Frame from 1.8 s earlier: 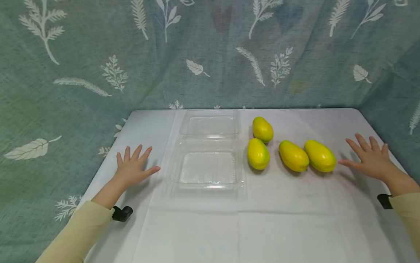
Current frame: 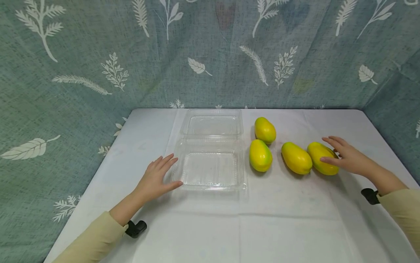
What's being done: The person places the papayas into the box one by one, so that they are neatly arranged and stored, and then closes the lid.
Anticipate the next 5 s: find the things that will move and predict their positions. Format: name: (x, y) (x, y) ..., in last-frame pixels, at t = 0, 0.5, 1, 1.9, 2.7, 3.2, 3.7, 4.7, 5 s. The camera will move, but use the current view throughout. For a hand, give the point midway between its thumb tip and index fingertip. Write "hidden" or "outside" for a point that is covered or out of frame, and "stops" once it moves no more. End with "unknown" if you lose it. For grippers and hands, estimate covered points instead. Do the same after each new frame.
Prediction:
yellow-green papaya: (323, 159) (325, 159) (326, 161) (327, 159) (328, 143) (324, 132) (319, 119) (296, 102) (287, 102)
right hand: (311, 149) (315, 152) (317, 155) (319, 154) (321, 139) (317, 128) (312, 116) (288, 98) (279, 98)

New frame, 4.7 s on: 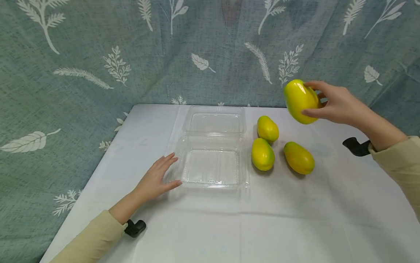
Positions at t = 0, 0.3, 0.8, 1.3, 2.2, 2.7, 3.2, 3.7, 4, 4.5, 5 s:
yellow-green papaya: (302, 102) (293, 101) (272, 98) (252, 94) (219, 102) (209, 111) (202, 121) (195, 132) (194, 139) (194, 144) (197, 148)
right hand: (294, 97) (285, 96) (264, 95) (244, 92) (211, 100) (202, 110) (195, 120) (188, 131) (186, 136) (187, 142) (188, 146)

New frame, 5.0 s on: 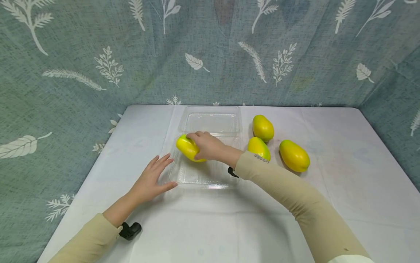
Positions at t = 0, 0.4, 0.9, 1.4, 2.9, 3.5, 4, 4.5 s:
right hand: (183, 147) (183, 148) (184, 147) (187, 139) (262, 129) (282, 141) (286, 147) (284, 153)

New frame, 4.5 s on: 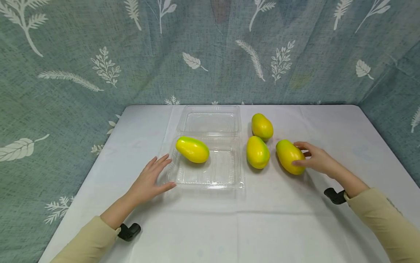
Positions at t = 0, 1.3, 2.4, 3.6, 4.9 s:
yellow-green papaya: (291, 157) (296, 157) (287, 143) (247, 130) (220, 144)
right hand: (283, 152) (290, 154) (282, 139) (242, 128) (215, 143)

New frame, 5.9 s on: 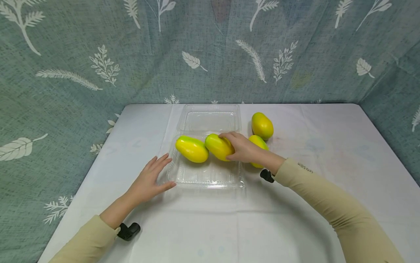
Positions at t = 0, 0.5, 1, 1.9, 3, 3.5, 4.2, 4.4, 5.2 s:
right hand: (215, 146) (215, 147) (222, 142) (243, 140) (252, 150) (253, 151) (253, 152) (254, 153) (258, 145)

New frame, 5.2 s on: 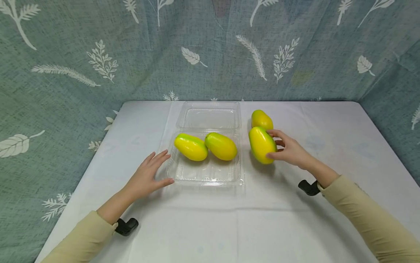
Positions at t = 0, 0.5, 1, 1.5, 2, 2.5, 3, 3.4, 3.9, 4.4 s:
yellow-green papaya: (262, 145) (261, 140) (256, 137) (248, 135) (236, 137) (222, 141) (205, 151) (198, 152) (191, 161) (190, 167)
right hand: (258, 143) (257, 138) (251, 135) (244, 133) (232, 135) (218, 138) (201, 148) (193, 151) (187, 161) (184, 169)

